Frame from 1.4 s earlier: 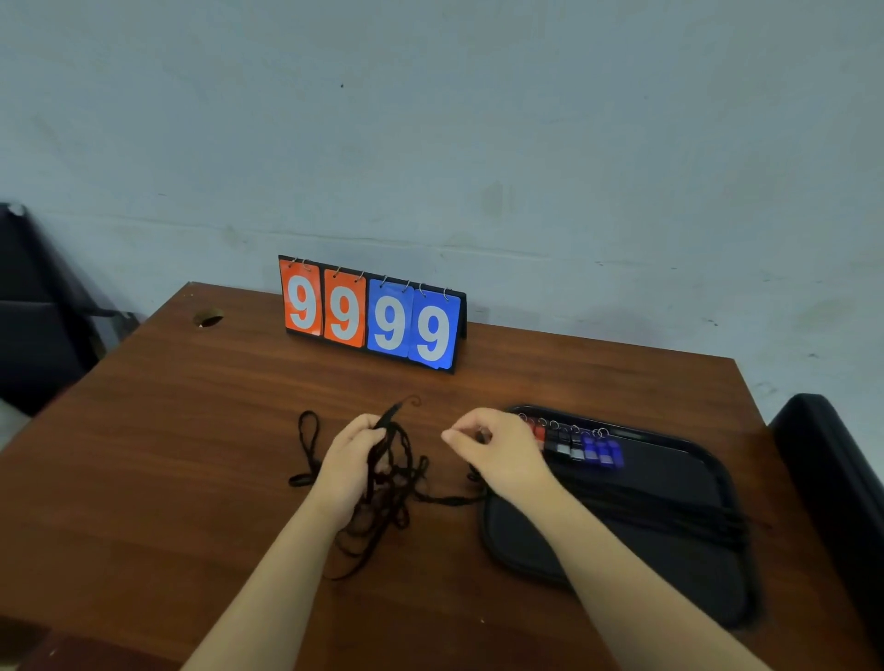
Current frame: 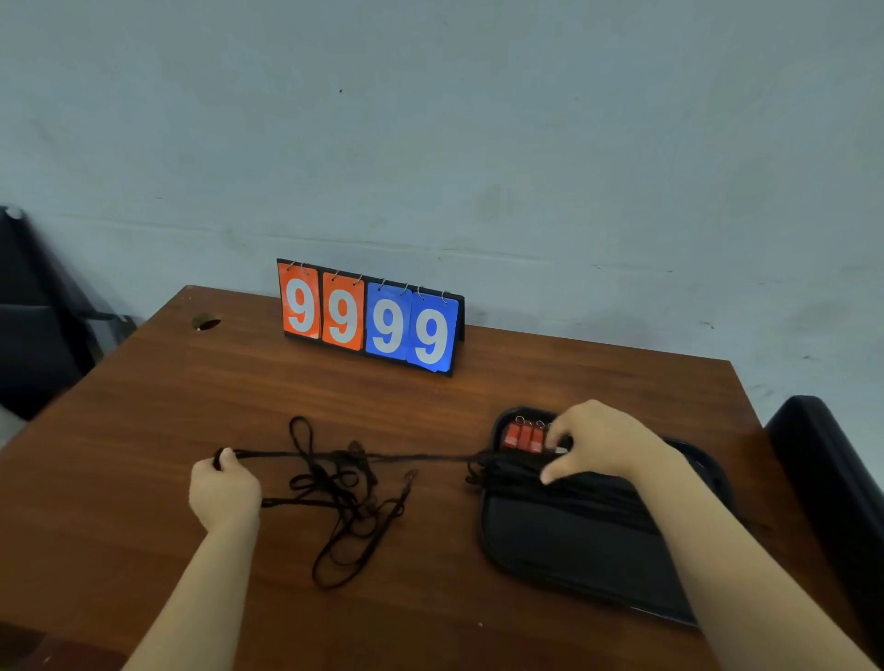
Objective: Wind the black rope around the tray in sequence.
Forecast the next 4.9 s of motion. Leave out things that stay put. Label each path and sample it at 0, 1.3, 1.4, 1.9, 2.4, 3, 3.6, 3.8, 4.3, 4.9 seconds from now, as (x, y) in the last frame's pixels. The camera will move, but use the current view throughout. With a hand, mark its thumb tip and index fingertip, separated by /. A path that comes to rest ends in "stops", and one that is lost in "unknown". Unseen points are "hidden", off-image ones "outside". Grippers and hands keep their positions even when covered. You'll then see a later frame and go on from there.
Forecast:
black cord lanyard: (401, 458) (496, 469) (512, 480) (558, 500) (617, 518) (618, 516) (606, 520) stops
left hand: (220, 454)/(220, 465) (442, 449)/(462, 482) (498, 440)/(538, 464) (435, 441)/(462, 435) (450, 476)/(458, 475) (468, 498)/(477, 501) (476, 493)/(478, 498) (475, 486)/(478, 490) (480, 480)/(471, 482) (472, 482)/(462, 480)
right hand: (539, 477)/(550, 455) (502, 437)/(539, 459) (487, 496)/(511, 503) (720, 527)/(695, 526) (826, 541)/(806, 526) (804, 545)/(791, 535) (770, 567)/(763, 562) (767, 556)/(760, 554) (773, 540)/(769, 544) (792, 547)/(792, 541)

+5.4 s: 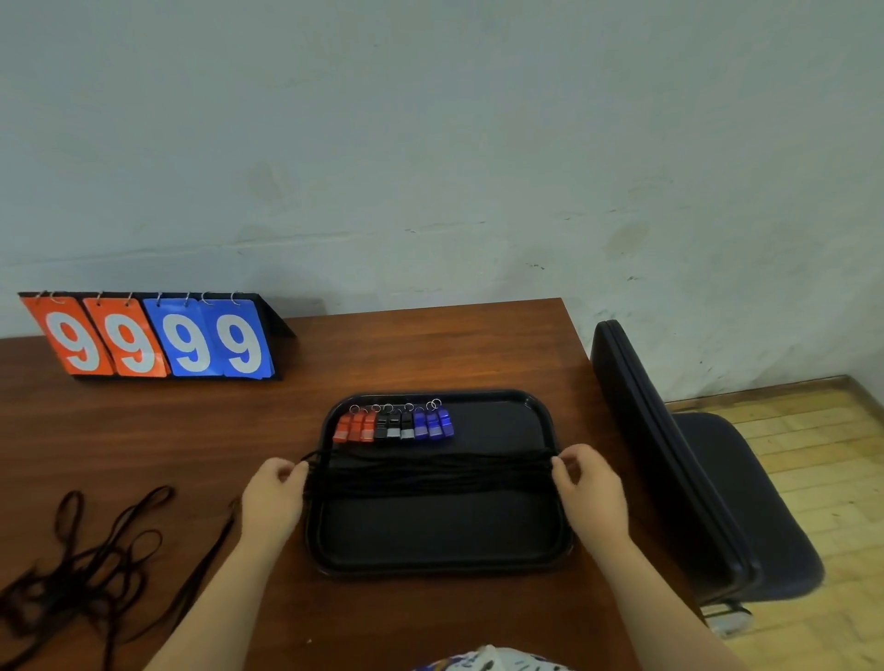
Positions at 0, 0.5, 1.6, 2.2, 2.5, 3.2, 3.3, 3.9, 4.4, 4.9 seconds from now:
black cord lanyard: (180, 602) (180, 602) (195, 602) (184, 574) (220, 498) (342, 493) (368, 496) (433, 516) (438, 494) (439, 493)
left hand: (304, 461)/(299, 466) (377, 499)/(375, 504) (182, 611)/(176, 587) (169, 594)/(176, 587) (101, 586)/(116, 583) (193, 521)/(199, 515) (221, 516)/(226, 511) (295, 522)/(299, 521) (303, 503)/(296, 500) (300, 492)/(293, 502)
right hand: (554, 459)/(556, 457) (485, 494)/(480, 484) (266, 597)/(267, 591) (233, 490)/(215, 507) (325, 409)/(307, 415) (485, 461)/(485, 453) (513, 478)/(514, 466) (579, 508)/(581, 497) (576, 485)/(581, 477) (586, 476)/(607, 468)

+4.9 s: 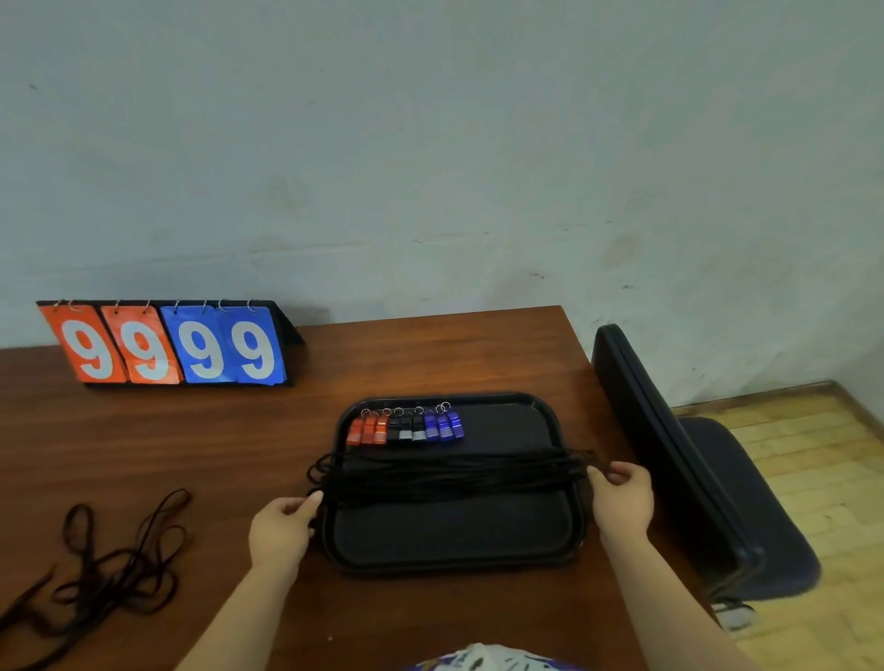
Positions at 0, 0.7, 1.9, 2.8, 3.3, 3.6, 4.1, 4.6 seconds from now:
black cord lanyard: (453, 491) (433, 495) hidden hidden hidden hidden hidden hidden
black cord lanyard: hidden (15, 639) (106, 606) (204, 472) (237, 454) (271, 440) (317, 438) (342, 440)
black cord lanyard: hidden hidden hidden hidden hidden (137, 574) (62, 579) (100, 612)
left hand: (317, 493)/(309, 504) (232, 552)/(242, 557) (78, 606)/(63, 601) (82, 570)/(93, 588) (119, 568)/(104, 561) (94, 554)/(59, 547) (81, 558)/(80, 592) (250, 461)/(273, 446)
right hand: (593, 473)/(613, 465) (445, 468)/(438, 473) (180, 644)/(171, 603) (353, 363)/(339, 362) (383, 357)/(366, 351) (417, 337)/(400, 333) (417, 333)/(400, 329) (450, 395)/(431, 393)

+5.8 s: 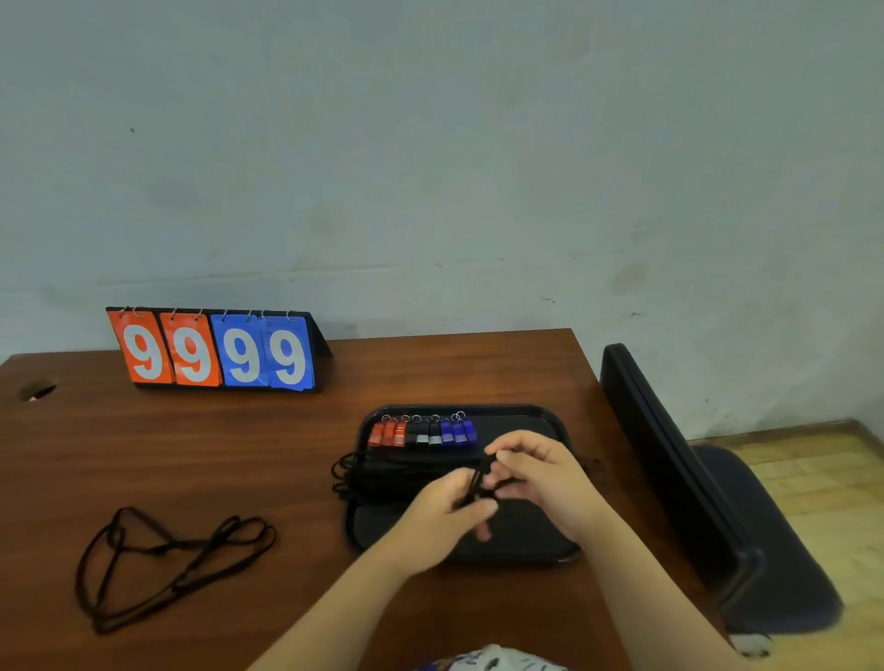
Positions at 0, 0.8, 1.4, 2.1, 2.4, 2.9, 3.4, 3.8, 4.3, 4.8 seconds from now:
black cord lanyard: (478, 480) (459, 495) (463, 498) (460, 503) (460, 503) hidden hidden hidden hidden hidden
black cord lanyard: (145, 588) (145, 588) (145, 588) (145, 588) (145, 588) (166, 606) (208, 553) (260, 502) (328, 488) (358, 473)
left hand: (499, 507)/(503, 488) (332, 504)/(337, 507) (338, 506)/(337, 505) (318, 500)/(322, 504) (274, 540)/(273, 532) (222, 596)/(226, 597) (160, 514)/(191, 533) (125, 512)/(158, 502) (196, 470)/(223, 474) (324, 400)/(345, 401)
right hand: (500, 455)/(486, 453) (584, 483)/(582, 475) (587, 494)/(587, 488) (611, 481)/(603, 484) (482, 465)/(477, 469) (289, 553)/(286, 562) (243, 566)/(243, 582) (374, 477)/(361, 487) (475, 440)/(479, 479) (375, 493)/(363, 472)

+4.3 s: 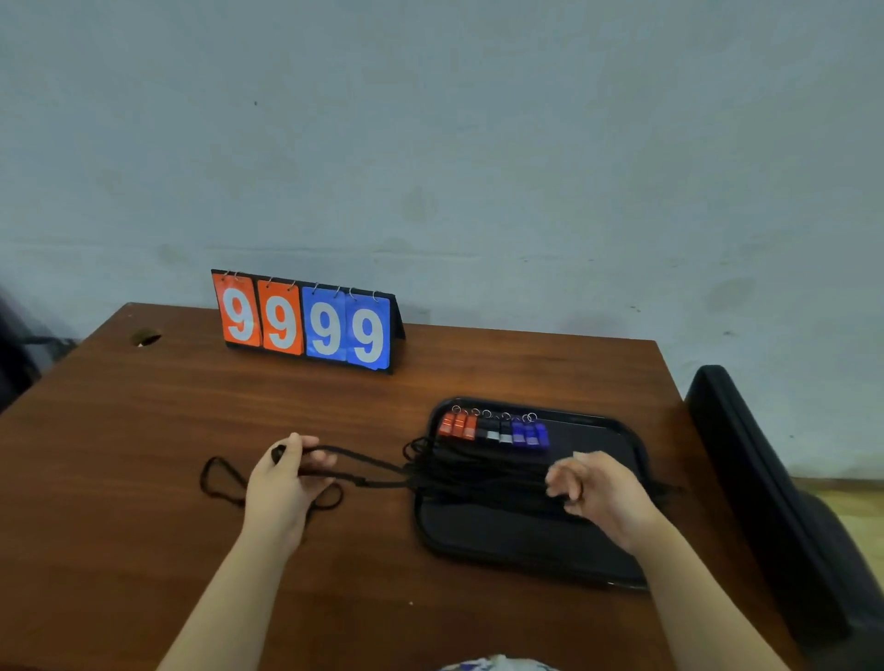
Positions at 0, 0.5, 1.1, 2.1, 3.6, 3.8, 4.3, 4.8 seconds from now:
black cord lanyard: (412, 473) (449, 465) (467, 445) (501, 471) (533, 512) (534, 511) (520, 512) hidden
black cord lanyard: (238, 491) (238, 491) (238, 491) (238, 491) (238, 491) (238, 491) (238, 491) (270, 509)
left hand: (294, 436)/(317, 444) (423, 388)/(445, 392) (381, 416)/(384, 412) (447, 435)/(461, 440) (400, 494)/(397, 492) (400, 491)/(392, 490) (354, 512)/(346, 504) (319, 553)/(308, 546)
right hand: (562, 449)/(565, 490) (466, 489)/(455, 466) (571, 450)/(573, 457) (559, 476)/(560, 459) (684, 531)/(697, 525) (686, 527)/(700, 523) (612, 493)/(613, 496) (388, 532)/(388, 537)

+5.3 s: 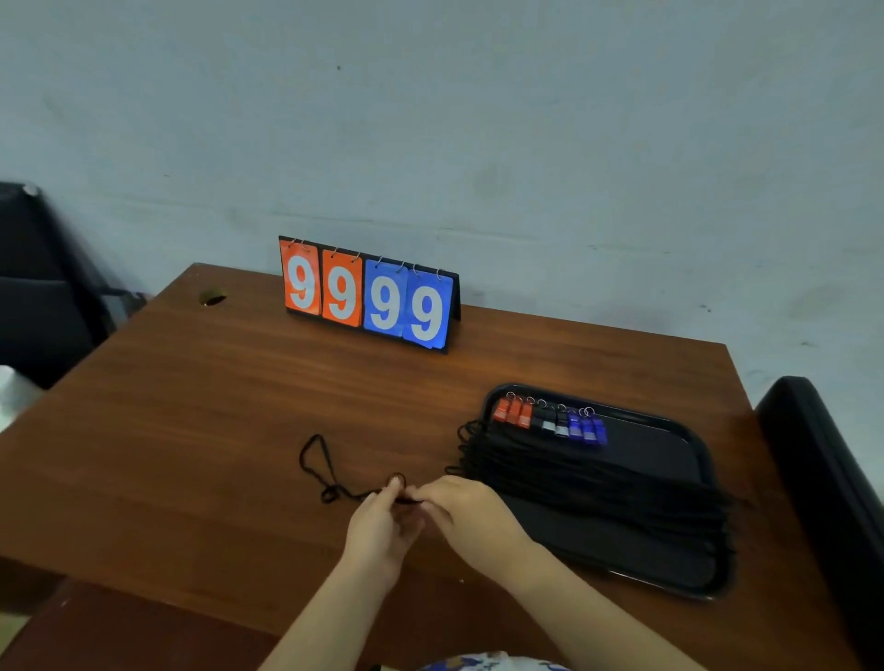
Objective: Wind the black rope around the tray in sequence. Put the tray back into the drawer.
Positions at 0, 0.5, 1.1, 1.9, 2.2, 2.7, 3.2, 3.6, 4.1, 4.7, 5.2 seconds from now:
black plastic tray: (598, 488) (598, 488) (598, 488) (598, 488) (598, 488) (596, 486) (583, 508) (486, 558) outside outside outside
black cord lanyard: (352, 493) (488, 459) (586, 510) (579, 513) (578, 514) hidden hidden hidden hidden hidden hidden
left hand: (398, 482)/(392, 480) (370, 431)/(381, 429) (448, 473)/(452, 474) (459, 472)/(454, 471) (448, 460)/(434, 472) (462, 496)/(459, 474) (446, 524)/(441, 495) (330, 583)/(328, 547) outside outside outside/(43, 669)
right hand: (428, 503)/(406, 489) (637, 480)/(624, 476) (753, 541)/(748, 531) (732, 542)/(747, 537) (739, 537)/(762, 547) (719, 556)/(725, 557) (715, 585)/(720, 568) (627, 629)/(632, 618) outside outside outside

